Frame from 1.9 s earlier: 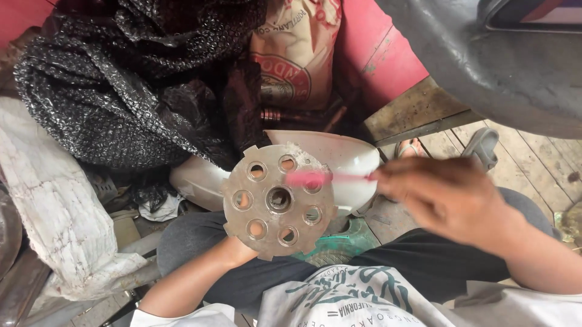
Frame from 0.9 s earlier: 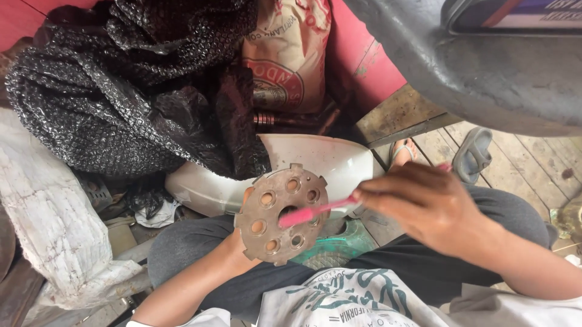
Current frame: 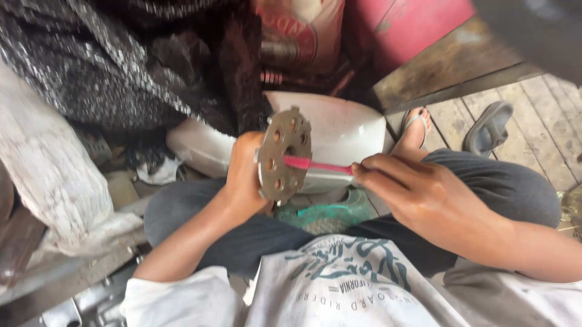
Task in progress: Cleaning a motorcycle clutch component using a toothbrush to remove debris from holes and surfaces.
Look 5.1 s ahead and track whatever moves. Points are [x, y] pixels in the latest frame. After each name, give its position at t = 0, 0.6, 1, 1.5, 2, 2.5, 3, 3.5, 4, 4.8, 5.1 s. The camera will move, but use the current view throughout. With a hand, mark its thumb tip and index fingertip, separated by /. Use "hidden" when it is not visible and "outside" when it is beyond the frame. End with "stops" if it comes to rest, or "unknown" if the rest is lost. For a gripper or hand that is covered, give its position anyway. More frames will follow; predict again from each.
round metal clutch plate with holes: [285, 156] [287, 156] [290, 155] [290, 161] [290, 163] [292, 167] [291, 179] [296, 178] [279, 166] [290, 164] [285, 157]
pink toothbrush: [341, 169] [348, 169] [358, 147] [349, 157] [348, 165] [348, 170] [343, 169] [336, 186] [321, 181] [323, 180] [321, 167]
left hand: [294, 176]/[287, 158] [296, 167]/[277, 159] [287, 185]/[285, 134] [286, 193]/[280, 134] [285, 196]/[283, 133] [285, 201]/[290, 140] [287, 206]/[293, 151] [289, 197]/[293, 170] [279, 189]/[279, 149] [292, 163]/[293, 146] [282, 177]/[277, 158]
right hand: [383, 194]/[359, 176] [392, 179]/[370, 166] [397, 157]/[371, 145] [398, 171]/[372, 160] [397, 183]/[378, 175] [406, 186]/[373, 172] [380, 172]/[366, 170] [382, 193]/[361, 191] [356, 181]/[338, 177] [334, 185]/[338, 195] [339, 176]/[340, 163]

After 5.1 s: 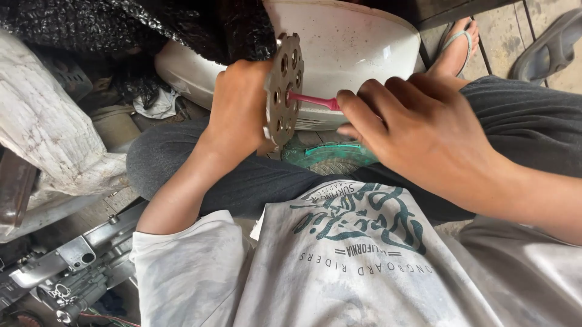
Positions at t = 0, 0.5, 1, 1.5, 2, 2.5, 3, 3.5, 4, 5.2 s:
round metal clutch plate with holes: [285, 91] [288, 130] [293, 122] [294, 108] [292, 102] [327, 89] [354, 99] [334, 124] [341, 143] [285, 94]
pink toothbrush: [329, 104] [329, 126] [337, 121] [340, 111] [333, 118] [374, 117] hidden hidden hidden [372, 83]
left hand: [282, 117]/[273, 92] [277, 162]/[297, 124] [279, 152]/[295, 119] [289, 122]/[286, 109] [296, 78]/[299, 56] [291, 72]/outside [344, 121]/[328, 59] [346, 154]/[324, 114] [352, 179]/[338, 103] [258, 31]/[308, 26]
right hand: [353, 116]/[355, 97] [380, 98]/[354, 94] [382, 112]/[379, 116] [369, 109]/[379, 108] [352, 122]/[360, 150] [369, 133]/[377, 149] [394, 124]/[401, 137] [372, 122]/[374, 111] [362, 123]/[370, 83] [342, 74]/[340, 66]

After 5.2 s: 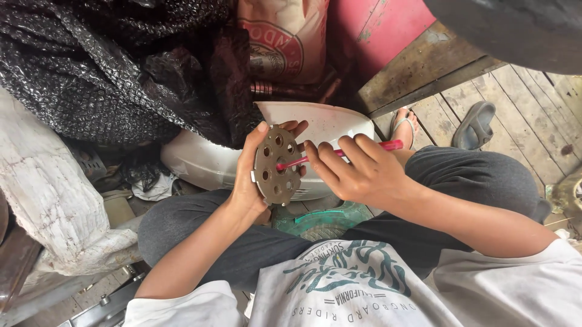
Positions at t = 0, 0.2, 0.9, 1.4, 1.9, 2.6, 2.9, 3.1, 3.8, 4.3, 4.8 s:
round metal clutch plate with holes: [277, 164] [276, 165] [280, 151] [275, 158] [275, 163] [280, 167] [282, 170] [286, 184] [274, 159] [279, 169] [290, 180]
pink toothbrush: [336, 153] [333, 158] [312, 154] [339, 159] [302, 164] [300, 175] [298, 186] [317, 211] [304, 166] [312, 178] [322, 192]
left hand: [259, 125]/[292, 120] [266, 125]/[294, 123] [266, 135]/[289, 114] [259, 121]/[281, 113] [277, 140]/[291, 121] [294, 161]/[296, 124] [303, 180]/[305, 134] [305, 214]/[316, 155] [285, 155]/[283, 118] [299, 174]/[300, 133] [305, 185]/[316, 153]
right hand: [316, 149]/[315, 144] [319, 152]/[315, 147] [343, 150]/[309, 133] [331, 153]/[311, 143] [333, 159]/[307, 140] [314, 173]/[302, 182] [309, 185]/[300, 210] [314, 201]/[308, 228] [325, 168]/[311, 153] [332, 176]/[319, 188] [332, 191]/[348, 214]

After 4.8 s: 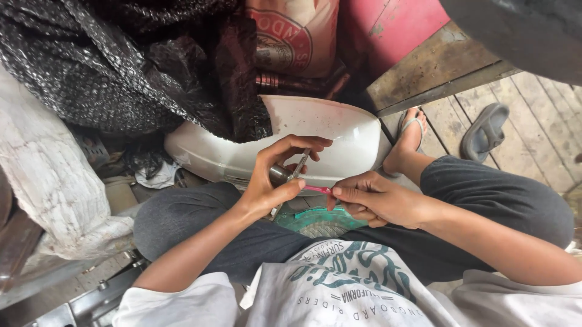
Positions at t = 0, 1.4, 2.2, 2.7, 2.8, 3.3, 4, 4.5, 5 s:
round metal clutch plate with holes: [291, 177] [262, 191] [283, 234] [311, 219] [319, 209] [319, 202] [315, 201] [309, 238] [280, 227]
pink toothbrush: [324, 190] [314, 203] [330, 241] [342, 235] [343, 231] [343, 228] [347, 225] [343, 244] [366, 203]
left hand: [305, 183]/[320, 149] [277, 232]/[299, 165] [289, 265]/[323, 229] [306, 259]/[354, 197] [305, 264]/[358, 183] [309, 247]/[349, 169] [310, 242]/[341, 151] [310, 276]/[334, 221] [289, 250]/[296, 209]
right hand: [334, 189]/[349, 214] [323, 208]/[327, 227] [333, 231]/[358, 252] [349, 229]/[367, 249] [353, 224]/[369, 246] [350, 223]/[366, 243] [356, 217]/[371, 240] [356, 238]/[378, 256] [380, 220]/[382, 232]

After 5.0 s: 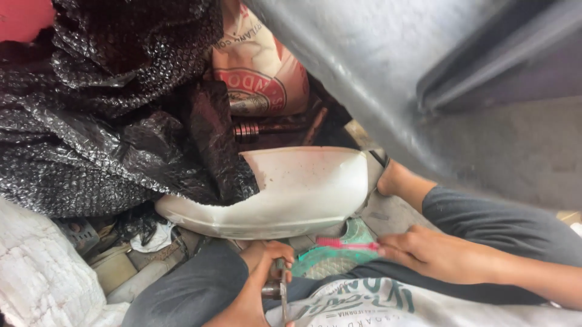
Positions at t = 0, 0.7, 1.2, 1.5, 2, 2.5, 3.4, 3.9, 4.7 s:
round metal clutch plate with holes: [282, 292] [288, 277] [279, 270] [280, 263] [269, 250] [259, 251] [253, 225] [251, 233] [240, 239]
pink toothbrush: [366, 246] [370, 228] [379, 226] [388, 269] [395, 227] [347, 249] [363, 259] [381, 209] [343, 225]
left hand: [295, 317]/[295, 269] [280, 292]/[302, 232] [274, 298]/[279, 223] [240, 285]/[280, 205] [207, 266]/[241, 225] [200, 286]/[286, 166] [244, 238]/[216, 223] [251, 237]/[204, 230] [233, 246]/[197, 238]
right hand: [383, 265]/[386, 275] [388, 237]/[386, 219] [405, 227]/[394, 216] [408, 266]/[385, 256] [403, 243]/[409, 223] [361, 245]/[341, 248] [380, 248]/[358, 257] [395, 213]/[383, 216] [359, 228]/[347, 229]

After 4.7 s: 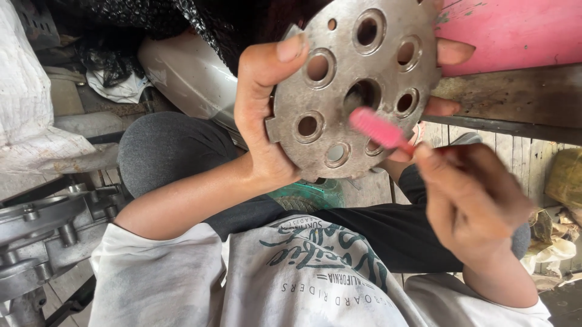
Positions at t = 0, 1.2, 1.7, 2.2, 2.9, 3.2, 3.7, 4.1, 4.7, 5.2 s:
round metal clutch plate with holes: [355, 89] [399, 121] [394, 129] [381, 123] [353, 102] [369, 109] [371, 113] [369, 114] [373, 114] [374, 115]
pink toothbrush: [409, 148] [369, 180] [412, 145] [371, 161] [358, 144] [375, 129] [365, 152] [366, 138] [378, 125] [363, 138]
left hand: [325, 98]/[299, 57] [345, 108]/[482, 41] [352, 115]/[455, 55] [337, 80]/[433, 66] [330, 41]/[404, 57] [373, 65]/[430, 63] [381, 65]/[436, 61] [385, 70]/[436, 66] [394, 82]/[438, 74] [390, 92]/[432, 78]
right hand: [420, 158]/[419, 152] [404, 178]/[393, 167] [435, 167]/[423, 152] [417, 173]/[401, 152] [413, 158]/[392, 134] [427, 150]/[407, 124] [413, 170]/[393, 148] [413, 164]/[399, 137] [420, 150]/[410, 122] [406, 160]/[393, 133]

